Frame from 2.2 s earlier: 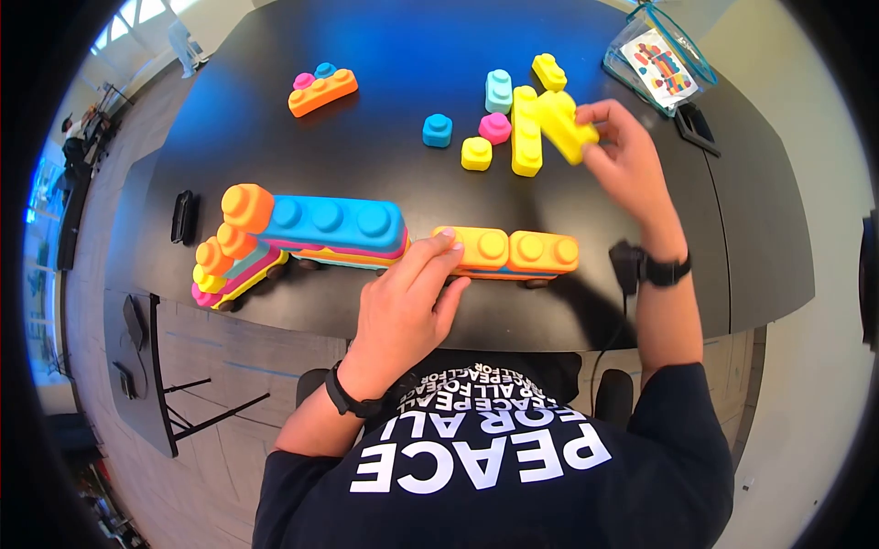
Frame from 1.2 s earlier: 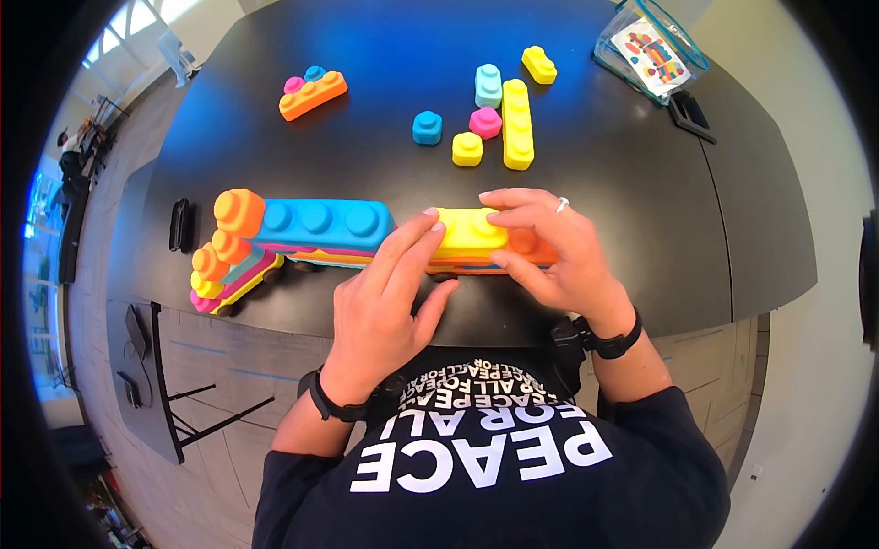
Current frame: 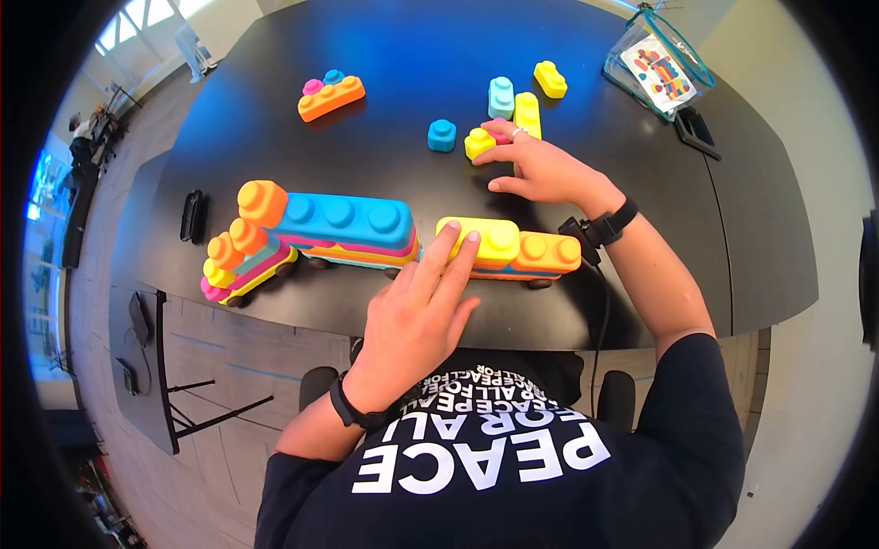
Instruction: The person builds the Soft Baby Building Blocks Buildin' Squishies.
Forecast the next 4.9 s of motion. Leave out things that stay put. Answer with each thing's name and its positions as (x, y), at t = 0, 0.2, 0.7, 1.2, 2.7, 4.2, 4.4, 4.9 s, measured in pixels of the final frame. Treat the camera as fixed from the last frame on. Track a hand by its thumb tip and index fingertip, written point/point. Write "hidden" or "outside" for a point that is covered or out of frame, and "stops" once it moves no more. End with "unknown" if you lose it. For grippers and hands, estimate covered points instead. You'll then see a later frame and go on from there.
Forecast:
yellow single-stud block: (479, 145) (481, 160) (539, 170) (542, 239) (531, 237) stops
blue single-stud block: (441, 136) (441, 136) (441, 136) (441, 136) (502, 124) (562, 239) stops
left hand: (464, 305)/(474, 237) (465, 305)/(475, 237) (466, 305)/(476, 236) (470, 299)/(475, 234) (462, 295)/(462, 233) (463, 284)/(464, 228) stops
right hand: (495, 183)/(477, 162) (495, 178)/(476, 156) (556, 178)/(548, 143) (543, 254)/(545, 227) (506, 129)/(502, 114) (552, 265)/(549, 223) (553, 268)/(546, 219) (557, 266)/(543, 217)

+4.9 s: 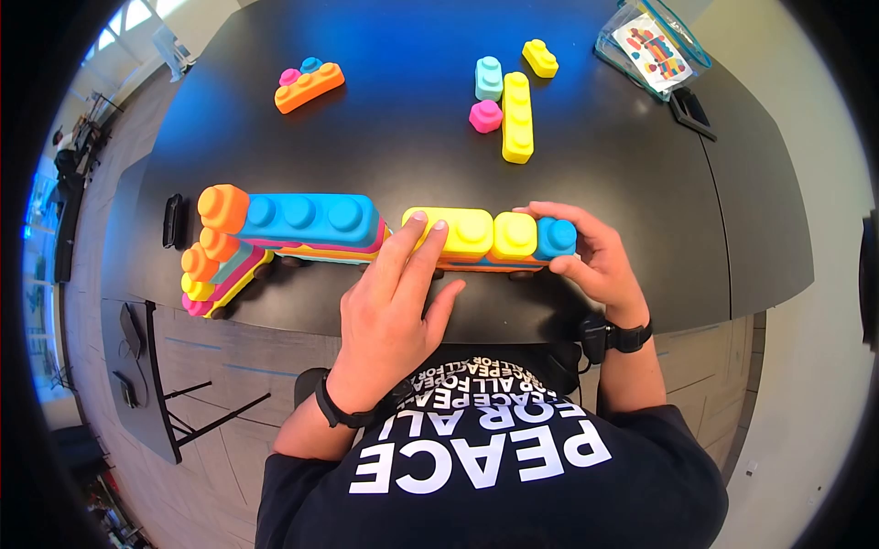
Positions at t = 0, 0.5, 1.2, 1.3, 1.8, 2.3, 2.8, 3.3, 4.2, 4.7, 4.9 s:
long yellow four-stud block: (516, 118) (516, 118) (563, 157) (549, 193) (499, 223) stops
light blue two-stud block: (488, 78) (488, 78) (488, 78) (488, 78) (488, 78) (488, 78) (488, 78) (488, 78) (490, 78) (529, 74) (565, 129)
left hand: (448, 284)/(443, 223) (449, 286)/(444, 225) (432, 279)/(422, 210) (430, 265)/(415, 191) (413, 249)/(422, 186) (419, 250)/(423, 205) stops
right hand: (549, 262)/(533, 208) (519, 181)/(512, 131) (626, 197)/(631, 157) (610, 222)/(615, 181) (535, 268)/(551, 206) (532, 267)/(554, 218) (537, 268)/(563, 186) (535, 277)/(545, 204) (484, 97)/(483, 70) (535, 79)/(540, 64) (584, 161)/(591, 122)

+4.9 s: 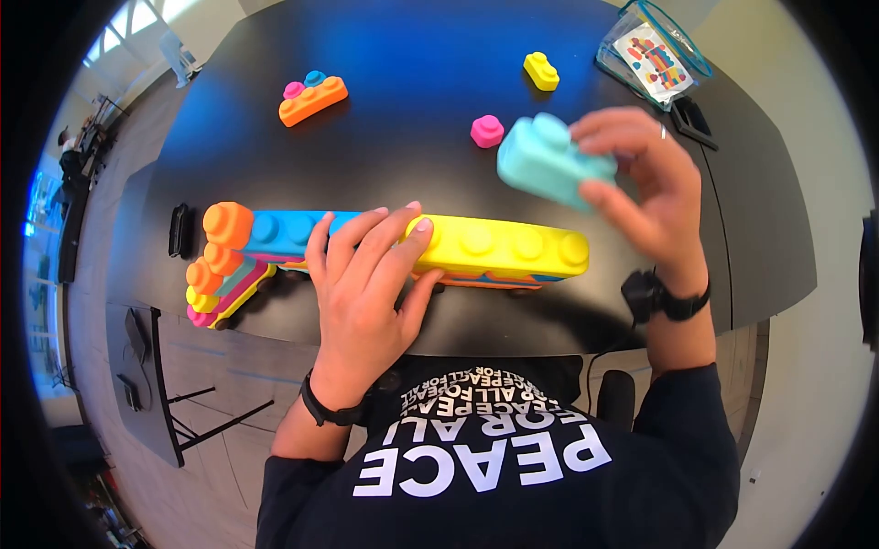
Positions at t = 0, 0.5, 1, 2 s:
long yellow four-stud block: (499, 247) (498, 258) (498, 268) (535, 266)
light blue two-stud block: (554, 163) (505, 235) (505, 238) (519, 239)
right hand: (578, 187)/(585, 147) (522, 285)/(535, 223) (526, 275)/(532, 236) (500, 146)/(482, 109)

